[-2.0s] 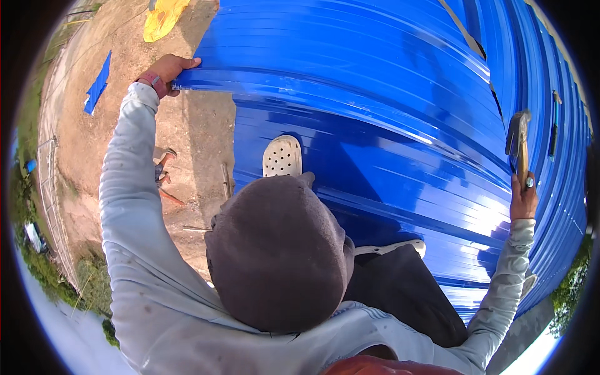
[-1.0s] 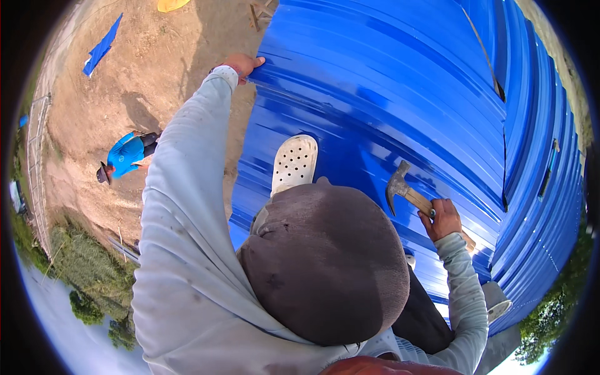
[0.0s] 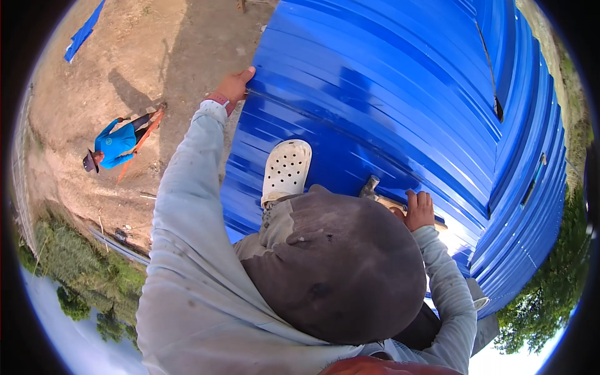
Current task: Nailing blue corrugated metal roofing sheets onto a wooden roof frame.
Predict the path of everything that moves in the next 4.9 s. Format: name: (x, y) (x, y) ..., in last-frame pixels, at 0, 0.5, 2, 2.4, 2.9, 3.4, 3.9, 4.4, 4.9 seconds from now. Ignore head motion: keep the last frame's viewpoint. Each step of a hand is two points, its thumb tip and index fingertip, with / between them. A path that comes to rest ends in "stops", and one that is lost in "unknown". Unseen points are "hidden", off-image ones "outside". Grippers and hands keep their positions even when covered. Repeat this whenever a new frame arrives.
blue corrugated metal roofing sheet: (384, 98) (383, 70) (387, 56) (384, 50) (382, 49) (385, 53) (384, 56) (373, 48) (374, 61)
metal roofing nail: hidden hidden (354, 86) (344, 82) (331, 86) (393, 130) (376, 116) (336, 104) (331, 109)
left hand: (253, 68)/(255, 75) (255, 63)/(246, 69) (259, 58)/(251, 62) (260, 58)/(254, 64) (261, 58)/(254, 65) (263, 59)/(270, 63) (270, 65)/(272, 68) (257, 71)/(267, 76) (273, 84)/(268, 78)
right hand: (395, 208)/(409, 192) (387, 157)/(390, 125) (337, 88)/(336, 97) (324, 87)/(325, 91) (320, 92)/(327, 92) (389, 127)/(386, 124) (369, 121)/(373, 117) (333, 110)/(338, 105) (335, 114)/(337, 110)

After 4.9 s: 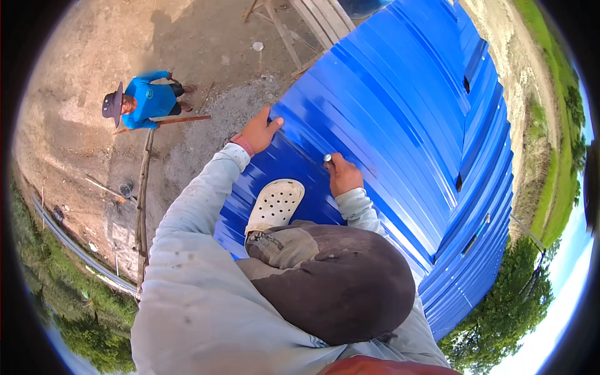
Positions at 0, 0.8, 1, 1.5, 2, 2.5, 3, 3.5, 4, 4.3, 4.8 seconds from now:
blue corrugated metal roofing sheet: (375, 127) (383, 138) (380, 132) (377, 124) (372, 127) (374, 127) (373, 126) (377, 130) stops
metal roofing nail: (327, 158) (440, 211) (445, 213) (441, 202) (383, 193) (383, 195) (381, 195) (378, 195) (361, 196) (339, 186) (343, 189)
left hand: (282, 120)/(275, 110) (260, 107)/(263, 98) (261, 111)/(264, 103) (275, 116)/(276, 106) (271, 134)/(257, 118) (283, 126)/(272, 110) (282, 129)/(271, 109) (282, 128)/(280, 112) (280, 124)/(279, 110) (279, 109)/(275, 108) (284, 100)/(273, 103)
right hand: (330, 163)/(332, 161) (441, 211)/(441, 210) (443, 208)/(442, 210) (440, 198)/(445, 194) (382, 187)/(386, 169) (382, 190)/(387, 171) (380, 190)/(386, 170) (377, 189)/(384, 171) (360, 194)/(366, 177) (344, 188)/(348, 171) (347, 192)/(352, 170)

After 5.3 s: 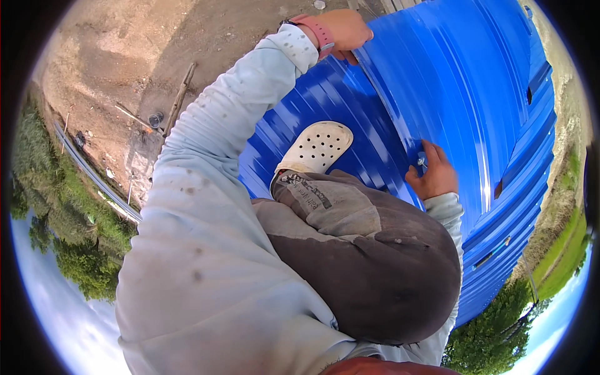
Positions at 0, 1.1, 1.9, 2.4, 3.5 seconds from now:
metal roofing nail: (421, 161) (395, 149) (396, 112) (396, 106) (378, 110)
left hand: (373, 40)/(355, 44) (360, 55)/(345, 35) (356, 59)/(338, 43) (355, 60)/(337, 43) (355, 61)/(339, 47)
right hand: (414, 168)/(425, 141) (394, 155)/(406, 133) (394, 107)/(394, 109) (395, 103)/(400, 103) (378, 111)/(381, 113)

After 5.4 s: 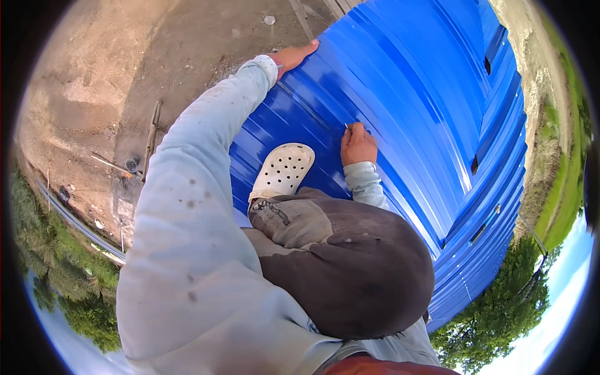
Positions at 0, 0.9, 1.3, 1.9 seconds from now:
left hand: (322, 41)/(316, 59) (313, 32)/(315, 48) (329, 104)/(338, 91) (334, 131)/(355, 119)
right hand: (348, 130)/(352, 129) (339, 137)/(349, 128) (336, 136)/(346, 129) (332, 137)/(349, 122)

